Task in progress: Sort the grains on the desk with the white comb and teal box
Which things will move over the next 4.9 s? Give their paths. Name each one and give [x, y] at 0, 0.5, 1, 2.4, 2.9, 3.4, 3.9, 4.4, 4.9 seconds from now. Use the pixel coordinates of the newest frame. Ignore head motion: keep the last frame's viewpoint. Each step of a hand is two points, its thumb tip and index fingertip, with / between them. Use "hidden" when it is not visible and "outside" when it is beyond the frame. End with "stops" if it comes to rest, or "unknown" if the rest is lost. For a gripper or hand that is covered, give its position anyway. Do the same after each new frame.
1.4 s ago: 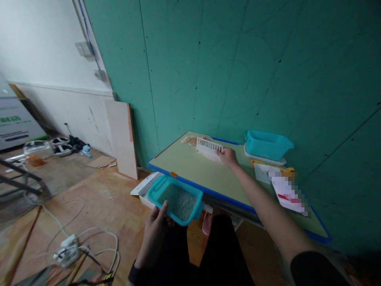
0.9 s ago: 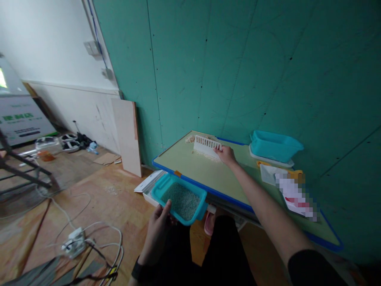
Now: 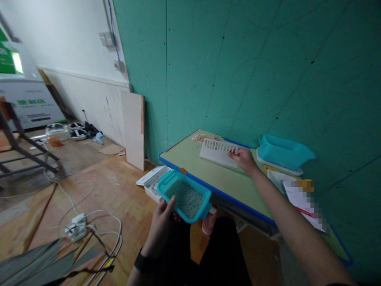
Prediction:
white slotted plastic comb: [218, 153] [218, 148] [227, 147] [209, 151] [208, 158] [248, 167] [237, 159] [220, 155] [211, 164]
white rice grains: [219, 162] [218, 161] [218, 161] [214, 162] [212, 168] stops
right hand: [226, 153]/[228, 158] [225, 148]/[226, 151] [234, 148]/[236, 150] [216, 154]/[217, 156] [216, 159]/[217, 161] [257, 170]/[260, 180] [243, 164]/[246, 171] [227, 159]/[227, 163] [220, 168]/[219, 169]

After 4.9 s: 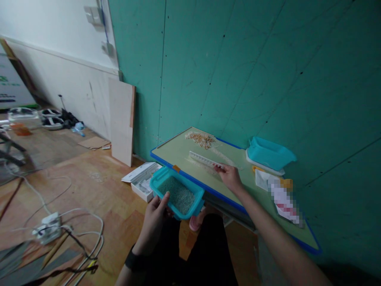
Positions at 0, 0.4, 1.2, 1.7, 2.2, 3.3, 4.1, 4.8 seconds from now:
white slotted plastic comb: [204, 162] [226, 165] [210, 165] [196, 162] hidden [223, 174] [204, 163] [208, 167]
white rice grains: [204, 168] [203, 168] [202, 172] [198, 170] [192, 167] [192, 167] hidden hidden
left hand: [171, 193]/[167, 202] [170, 194]/[168, 202] [170, 193]/[168, 203] [170, 193]/[168, 202] [170, 198]/[169, 202] [175, 190]/[171, 199] [169, 185]/[166, 194] [169, 185]/[166, 193]
right hand: [213, 167]/[211, 167] [236, 171]/[234, 173] [219, 168]/[221, 175] [205, 165]/[205, 168] unknown

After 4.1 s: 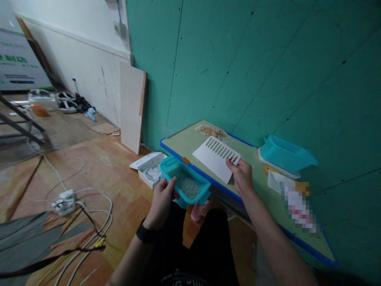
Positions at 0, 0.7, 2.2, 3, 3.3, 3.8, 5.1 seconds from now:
white slotted plastic comb: [216, 158] [220, 162] hidden [206, 153] [215, 153] [242, 183] [218, 167]
white rice grains: hidden hidden hidden hidden hidden [207, 159] [196, 155]
left hand: [179, 177]/[175, 185] [179, 177]/[175, 184] [183, 180]/[178, 189] [185, 182]/[179, 191] [184, 181]/[179, 190] [183, 180]/[178, 190] [177, 176]/[173, 186]

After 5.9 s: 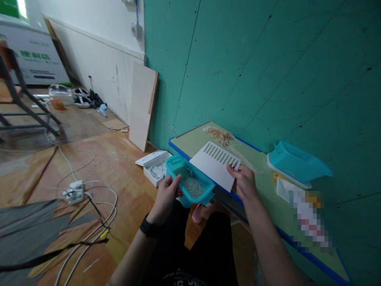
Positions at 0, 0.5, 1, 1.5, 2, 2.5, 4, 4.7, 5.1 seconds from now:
white slotted plastic comb: [215, 165] [236, 173] [258, 181] [229, 160] [215, 153] [258, 186] [229, 165] [218, 153] [210, 157]
teal plastic box with rice: [190, 182] [196, 187] [196, 187] [195, 187] [196, 187] [196, 187] [188, 179] stops
white rice grains: [190, 171] [222, 163] stops
left hand: [183, 175]/[179, 183] [190, 182]/[184, 191] [191, 182]/[185, 192] [189, 182]/[184, 191] [189, 180]/[184, 190] [190, 182]/[185, 192] [183, 172]/[177, 181] [180, 170]/[176, 176] [181, 169]/[176, 176]

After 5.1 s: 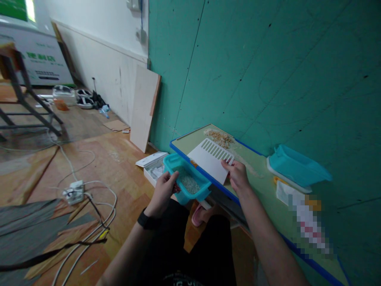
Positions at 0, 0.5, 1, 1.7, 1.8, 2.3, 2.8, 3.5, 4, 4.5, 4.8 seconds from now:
white slotted plastic comb: [211, 160] [250, 167] [264, 183] [236, 181] [233, 181] [259, 182] [231, 173] [246, 169] [224, 168] [228, 162] [228, 156]
teal plastic box with rice: [188, 180] [194, 186] [196, 188] [205, 193] [205, 193] [198, 189] [199, 188] [194, 186] [194, 184] stops
white rice grains: [223, 165] [223, 165] [223, 165] [217, 183] [207, 181] [217, 162] [217, 162] [217, 162] hidden hidden hidden
left hand: [182, 171]/[177, 177] [186, 176]/[181, 185] [192, 180]/[185, 190] [202, 183]/[197, 193] [202, 183]/[196, 192] [194, 180]/[187, 190] [193, 177]/[186, 186] [185, 176]/[181, 185] [188, 174]/[183, 182] [185, 175]/[181, 182] [185, 174]/[180, 182]
right hand: [219, 160]/[222, 162] [257, 171]/[259, 170] [274, 186]/[276, 186] [247, 183]/[247, 184] [245, 183]/[245, 183] [268, 186]/[273, 184] [240, 174]/[242, 175] [253, 171]/[256, 172] [233, 169]/[235, 170] [236, 164]/[238, 164] [235, 158]/[238, 158]

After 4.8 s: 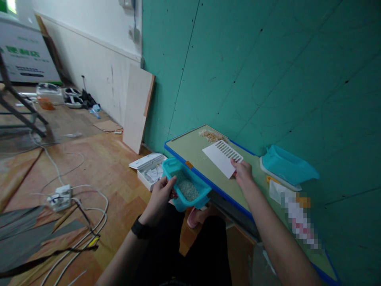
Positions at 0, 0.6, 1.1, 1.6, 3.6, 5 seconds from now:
white slotted plastic comb: [223, 157] [207, 162] [211, 159] [270, 192] [244, 158] [259, 179]
left hand: [179, 176]/[174, 184] [181, 176]/[176, 184] [183, 181]/[177, 190] [184, 183]/[177, 191] [180, 184]/[173, 190] [182, 186]/[175, 190]
right hand: [229, 159]/[232, 159] [216, 163]/[218, 164] [222, 161]/[222, 162] [283, 201]/[276, 198] [252, 165]/[250, 165] [267, 187]/[264, 192]

